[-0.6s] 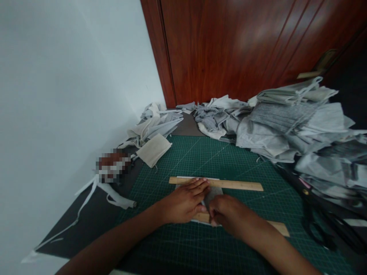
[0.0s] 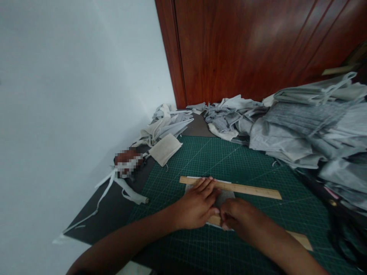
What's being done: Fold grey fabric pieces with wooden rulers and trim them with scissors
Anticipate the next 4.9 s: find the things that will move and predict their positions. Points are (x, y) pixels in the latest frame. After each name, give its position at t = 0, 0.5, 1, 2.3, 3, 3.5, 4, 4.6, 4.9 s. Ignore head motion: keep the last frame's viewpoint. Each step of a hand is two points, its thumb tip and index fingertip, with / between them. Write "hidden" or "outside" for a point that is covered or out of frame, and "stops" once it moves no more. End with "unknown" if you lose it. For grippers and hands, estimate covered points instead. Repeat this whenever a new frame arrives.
left hand: (219, 214)/(220, 192) (218, 214)/(221, 192) (211, 202)/(221, 191) (216, 217)/(221, 193) (223, 222)/(221, 192) (225, 226)/(221, 193) stops

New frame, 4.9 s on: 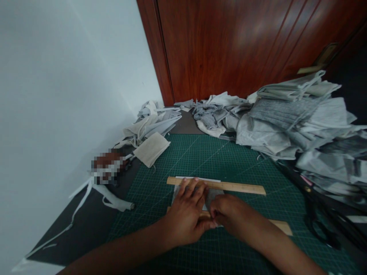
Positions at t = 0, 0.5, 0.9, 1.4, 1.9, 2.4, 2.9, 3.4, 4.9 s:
left hand: (216, 227)/(211, 191) (216, 227)/(211, 190) (217, 227)/(210, 190) (217, 227)/(212, 190) (216, 226)/(211, 190) (217, 228)/(211, 190) (217, 230)/(211, 191) (217, 236)/(211, 190) (218, 204)/(216, 192)
right hand: (217, 220)/(214, 224) (217, 219)/(214, 223) (218, 219)/(214, 223) (219, 220)/(215, 223) (215, 220)/(214, 223) (217, 220)/(215, 223) (218, 221)/(214, 225) (218, 223)/(214, 225) (216, 211)/(205, 193)

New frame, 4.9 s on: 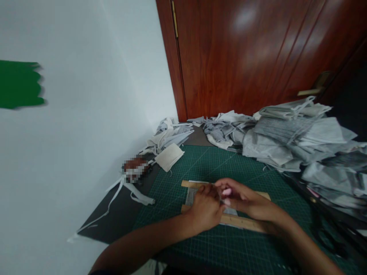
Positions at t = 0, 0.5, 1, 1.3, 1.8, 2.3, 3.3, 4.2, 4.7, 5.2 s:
pink tailor's chalk: (227, 192) (208, 193) (189, 193) (194, 181) (193, 181) (193, 181) (195, 181) hidden hidden hidden
left hand: (225, 205)/(224, 196) (229, 212)/(219, 198) unknown
right hand: (222, 203)/(214, 190) outside (186, 199)/(185, 201) (194, 183)/(192, 186) (194, 179)/(193, 182) (193, 180)/(192, 183) (200, 183)/(198, 186) (206, 183)/(204, 187) (198, 180)/(195, 184) (201, 182)/(199, 186)

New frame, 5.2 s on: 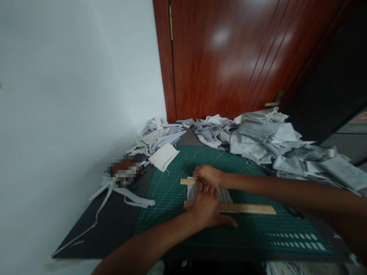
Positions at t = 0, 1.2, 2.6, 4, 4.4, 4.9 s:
pink tailor's chalk: hidden (205, 178) (219, 178) hidden (227, 169) (227, 169)
left hand: (240, 231)/(218, 184) (240, 231)/(216, 186) (240, 230)/(218, 184) (219, 206)/(215, 188) (215, 206)/(214, 185) (212, 197)/(211, 176)
right hand: (199, 179)/(196, 182) (207, 177)/(204, 181) (219, 179)/(219, 182) (219, 170)/(215, 172) (225, 184)/(226, 183) (228, 184)/(227, 184)

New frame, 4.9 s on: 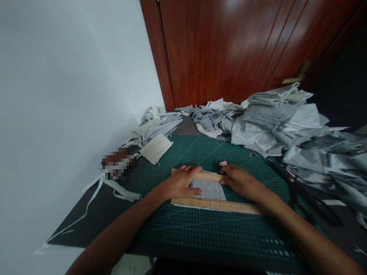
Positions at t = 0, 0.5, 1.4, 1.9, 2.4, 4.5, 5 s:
grey fabric piece: (201, 189) (201, 189) (198, 188) (188, 178) (182, 171) (178, 185) (184, 188)
narrow wooden ruler: (212, 176) (230, 170) (232, 156) stops
wide wooden ruler: (221, 205) (221, 205) (221, 205) (206, 188) (221, 190) (228, 210) (228, 210)
large black scissors: (296, 188) (296, 188) (296, 188) (296, 188) (296, 188) (310, 205) (312, 214)
left hand: (202, 194)/(204, 171) (202, 195)/(201, 160) (195, 174)/(200, 174) (175, 167)/(181, 167) (165, 164)/(170, 161) (190, 195)/(189, 183) (200, 198)/(192, 193)
right hand: (223, 179)/(223, 180) (240, 172)/(242, 174) (242, 160)/(242, 162) (210, 194)/(213, 185) (228, 194)/(233, 194) (308, 200)/(312, 209) unknown

